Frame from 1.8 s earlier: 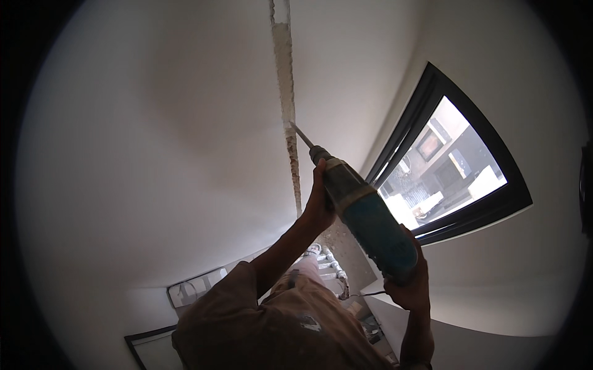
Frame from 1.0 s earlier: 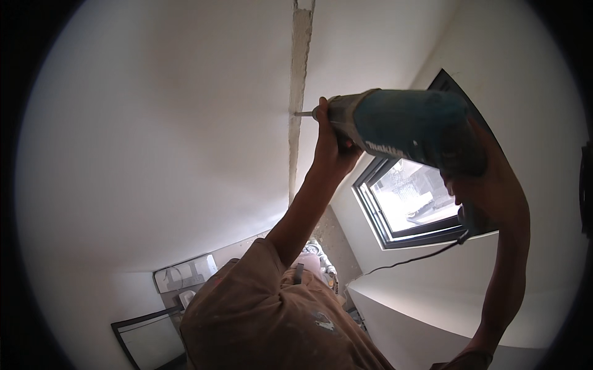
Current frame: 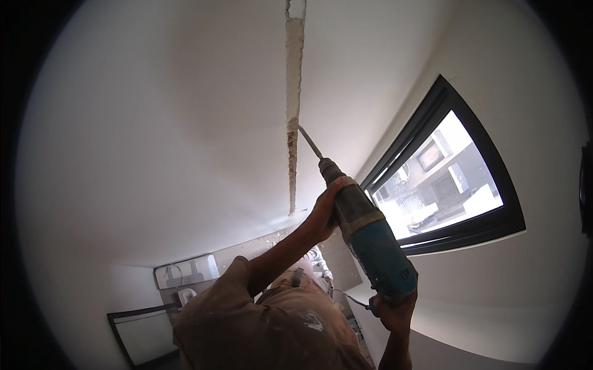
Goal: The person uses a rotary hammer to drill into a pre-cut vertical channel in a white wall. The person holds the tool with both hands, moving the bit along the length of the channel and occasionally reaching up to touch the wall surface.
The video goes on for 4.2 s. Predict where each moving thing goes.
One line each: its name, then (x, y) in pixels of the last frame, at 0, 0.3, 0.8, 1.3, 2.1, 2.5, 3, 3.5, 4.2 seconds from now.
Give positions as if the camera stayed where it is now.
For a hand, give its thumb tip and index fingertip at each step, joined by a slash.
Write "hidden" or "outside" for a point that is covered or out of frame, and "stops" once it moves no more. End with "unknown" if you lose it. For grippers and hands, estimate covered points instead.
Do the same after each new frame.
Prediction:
teal Makita rotary hammer: (369, 233) (361, 228) (355, 206) (363, 115) (364, 210) (383, 179) (375, 95) (383, 210) (384, 178)
left hand: (338, 177)/(351, 185) (329, 171)/(342, 177) (313, 155)/(337, 161) (298, 104)/(329, 102) (327, 153)/(347, 163) (326, 128)/(352, 141) (306, 92)/(339, 95) (343, 151)/(361, 163) (324, 128)/(353, 137)
right hand: (381, 300)/(398, 262) (374, 293)/(395, 252) (378, 278)/(401, 228) (418, 169)/(411, 87) (379, 285)/(401, 240) (417, 253)/(436, 208) (432, 135)/(421, 83) (401, 285)/(419, 246) (420, 253)/(442, 202)

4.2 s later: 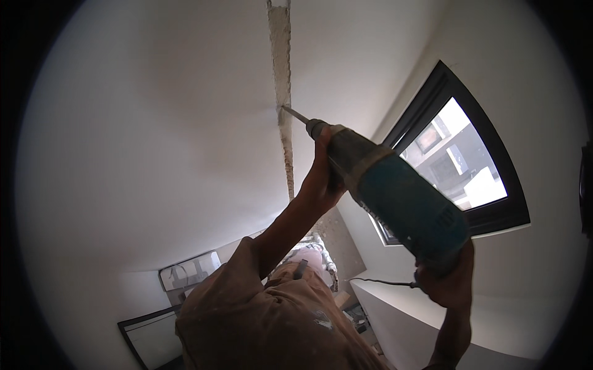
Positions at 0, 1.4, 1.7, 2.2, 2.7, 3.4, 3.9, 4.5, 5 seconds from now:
teal Makita rotary hammer: (387, 183) (369, 221) (368, 197) (385, 214) (365, 225) (393, 130) (366, 235) (363, 217) (373, 120)
left hand: (319, 129)/(352, 136) (329, 164)/(346, 170) (317, 143)/(343, 148) (336, 151)/(360, 160) (327, 163)/(346, 171) (313, 94)/(350, 101) (323, 167)/(345, 174) (309, 149)/(341, 156) (292, 93)/(333, 96)
right hand: (426, 262)/(450, 209) (388, 288)/(406, 250) (401, 273)/(421, 220) (411, 295)/(433, 243) (377, 292)/(407, 252) (450, 213)/(462, 134) (382, 303)/(411, 261) (387, 302)/(419, 247) (457, 217)/(460, 112)

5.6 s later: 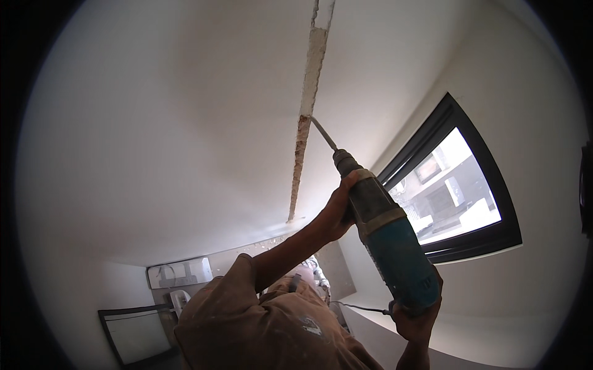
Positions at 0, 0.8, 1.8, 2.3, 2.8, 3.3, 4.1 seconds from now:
teal Makita rotary hammer: (387, 233) (383, 230) (381, 241) (342, 246) (390, 183) (397, 171) (354, 246)
left hand: (351, 169)/(370, 180) (350, 167)/(367, 178) (347, 176)/(364, 186) (315, 182)/(340, 191) (327, 132)/(363, 138) (327, 125)/(361, 128) (336, 189)/(349, 194)
right hand: (400, 304)/(427, 261) (396, 305)/(415, 271) (391, 308)/(420, 270) (339, 325)/(375, 286) (432, 283)/(458, 211) (448, 257)/(458, 182) (350, 303)/(383, 280)

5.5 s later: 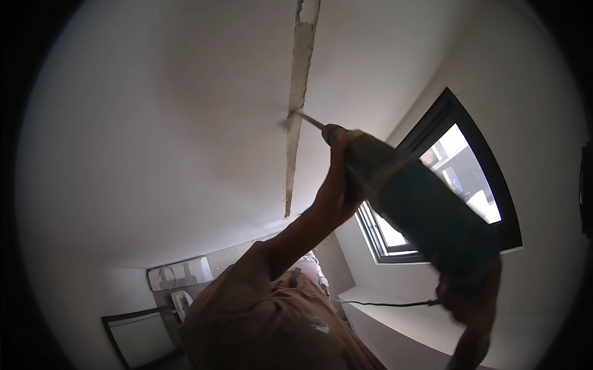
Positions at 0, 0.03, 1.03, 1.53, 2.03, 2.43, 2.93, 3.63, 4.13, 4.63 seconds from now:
teal Makita rotary hammer: (403, 190) (404, 180) (379, 252) (369, 252) (444, 143) (418, 248) (380, 250) (400, 236) (383, 250) (378, 250)
left hand: (336, 136)/(370, 143) (332, 128)/(368, 134) (346, 189)/(362, 195) (332, 185)/(357, 190) (352, 105)/(396, 112) (367, 171)/(395, 178) (348, 185)/(365, 190) (352, 165)/(377, 173) (345, 180)/(368, 187) (345, 184)/(361, 192)
right hand: (439, 278)/(459, 225) (450, 259)/(467, 202) (382, 319)/(409, 291) (370, 323)/(404, 290) (510, 245)/(538, 177) (433, 326)/(466, 276) (386, 310)/(417, 282) (416, 315)/(444, 273) (390, 317)/(421, 281) (382, 313)/(404, 286)

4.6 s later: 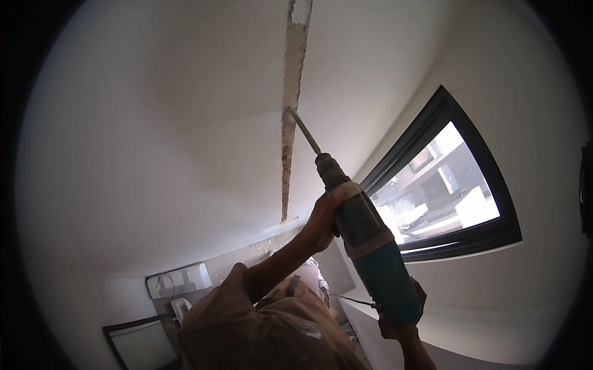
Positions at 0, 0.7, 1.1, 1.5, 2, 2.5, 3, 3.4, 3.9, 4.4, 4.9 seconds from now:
teal Makita rotary hammer: (373, 250) (377, 262) (357, 248) (351, 249) (346, 310) (347, 302) (332, 268) (333, 263) (316, 260) (343, 266) (351, 254)
left hand: (335, 186)/(352, 192) (336, 196)/(356, 199) (318, 181)/(340, 188) (314, 186)/(336, 194) (322, 267)/(333, 275) (323, 244)/(339, 244) (307, 201)/(325, 204) (307, 198)/(325, 204) (282, 178)/(317, 190) (312, 196)/(336, 206) (327, 187)/(341, 194)
right hand: (382, 312)/(402, 284) (383, 327)/(415, 294) (368, 317)/(401, 281) (365, 320)/(389, 280) (355, 362)/(370, 328) (352, 355)/(380, 323) (334, 335)/(363, 297) (333, 327)/(365, 290) (320, 342)/(361, 293) (347, 337)/(378, 293) (351, 321)/(380, 282)

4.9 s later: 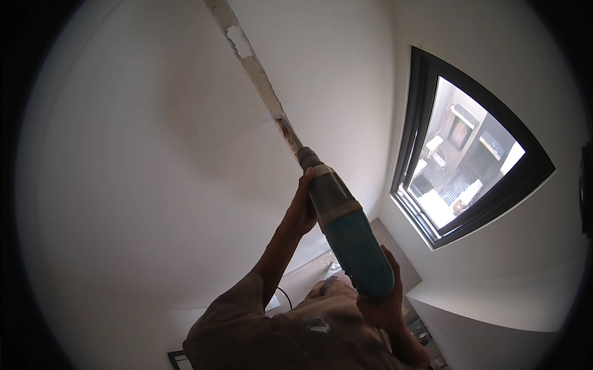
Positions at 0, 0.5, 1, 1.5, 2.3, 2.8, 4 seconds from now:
teal Makita rotary hammer: (345, 222) (339, 226) (375, 174) (374, 212) (351, 161) (358, 139) (381, 197)
left hand: (306, 166)/(330, 172) (306, 176)/(329, 178) (313, 139)/(344, 141) (317, 162)/(346, 162) (276, 134)/(321, 123) (282, 122)/(323, 112) (316, 147)/(344, 150)
right hand: (360, 292)/(383, 247) (345, 291)/(380, 251) (410, 263)/(421, 227) (404, 300)/(421, 247) (409, 263)/(416, 189) (436, 238)/(438, 188) (412, 284)/(424, 255)

